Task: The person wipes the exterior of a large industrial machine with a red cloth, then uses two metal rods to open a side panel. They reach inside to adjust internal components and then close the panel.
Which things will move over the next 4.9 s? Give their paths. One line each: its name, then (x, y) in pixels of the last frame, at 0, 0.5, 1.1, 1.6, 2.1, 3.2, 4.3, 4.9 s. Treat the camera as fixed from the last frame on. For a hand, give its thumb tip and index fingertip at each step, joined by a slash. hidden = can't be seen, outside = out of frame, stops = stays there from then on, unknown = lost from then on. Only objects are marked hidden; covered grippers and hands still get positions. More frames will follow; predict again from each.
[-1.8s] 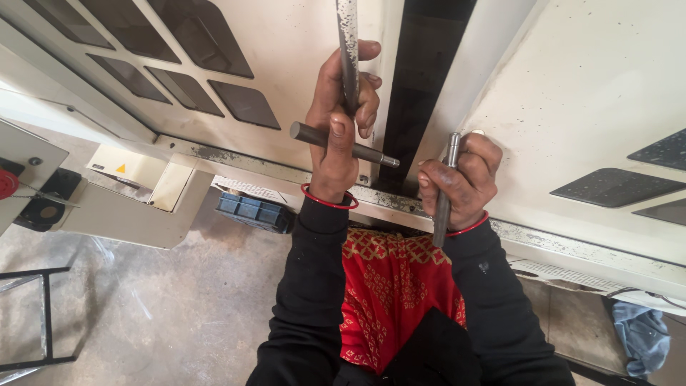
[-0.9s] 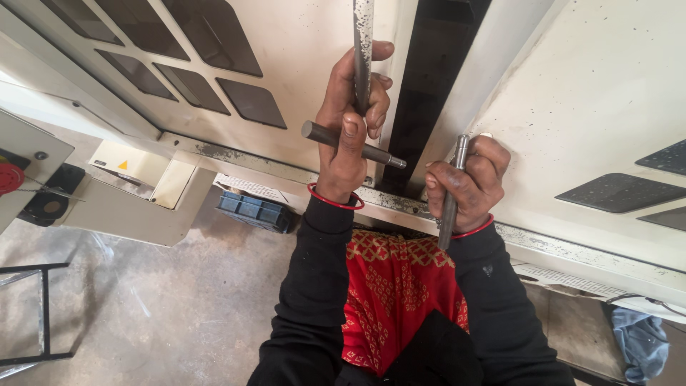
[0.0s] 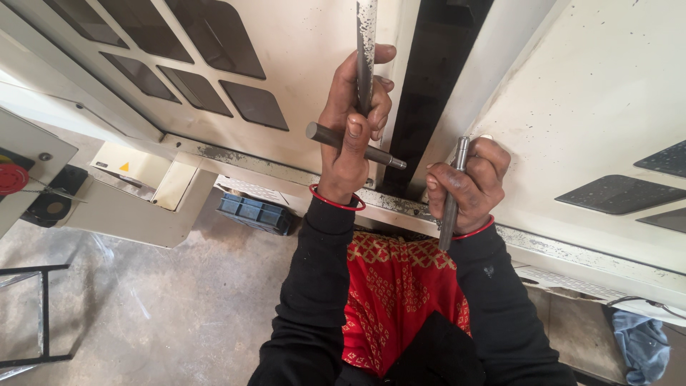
cream sliding machine door with windows and handle: (266, 79) (264, 78) (267, 78) (266, 78) (264, 76) (262, 71) (258, 67) (256, 64)
left hand: (353, 123)/(379, 55) (352, 123)/(379, 56) (354, 122)/(381, 55) (354, 122)/(380, 55) (353, 120)/(379, 52) (356, 114)/(373, 39) (356, 112)/(375, 40) (359, 111)/(377, 33)

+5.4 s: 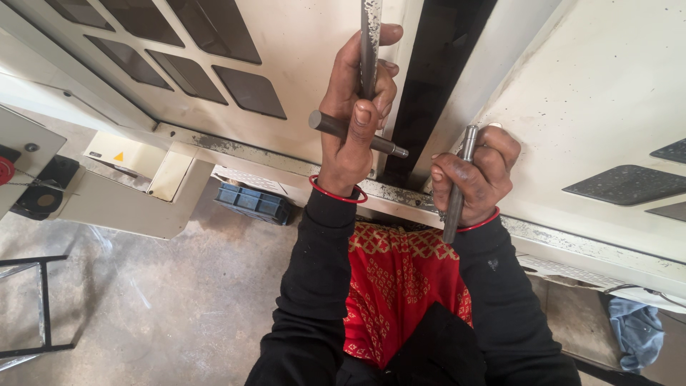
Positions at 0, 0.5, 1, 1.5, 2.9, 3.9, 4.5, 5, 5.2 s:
dark metal rod with stepped tip: (358, 136) (358, 134) (354, 137) (352, 140) (356, 141) (323, 115) (270, 95) (234, 85) (217, 82)
cream sliding machine door with windows and handle: (262, 64) (262, 62) (254, 65) (250, 66) (258, 69) (237, 63) (197, 51) (172, 51) (160, 47)
left hand: (364, 112)/(380, 34) (365, 109)/(380, 26) (361, 113)/(380, 32) (358, 116)/(376, 30) (362, 115)/(380, 40) (327, 74)/(347, 42) (255, 46)/(290, 38) (220, 36)/(238, 38) (205, 33)/(222, 36)
right hand: (425, 162)/(435, 159) (426, 161)/(435, 158) (425, 163)/(433, 161) (424, 166)/(433, 162) (425, 166)/(434, 163) (426, 149)/(432, 150) (427, 153)/(433, 154) (437, 155)/(442, 155) (431, 159)/(439, 159)

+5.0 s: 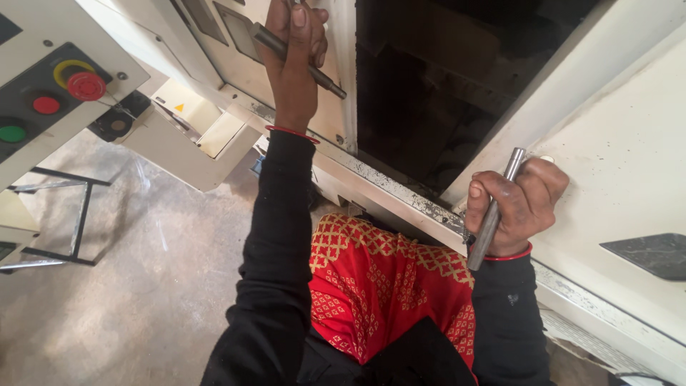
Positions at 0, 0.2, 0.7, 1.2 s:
dark metal rod with stepped tip: (298, 61) (284, 55) (260, 49) (246, 45)
shiny steel rod: (496, 208) (492, 210) (472, 212) (476, 218)
cream sliding machine door with windows and handle: (252, 16) (243, 11) outside outside
left hand: (298, 12)/(313, 18) (286, 6)/(300, 13) outside outside
right hand: (474, 176)/(479, 178) (466, 179)/(474, 181) (443, 180)/(453, 181) (450, 188)/(457, 188)

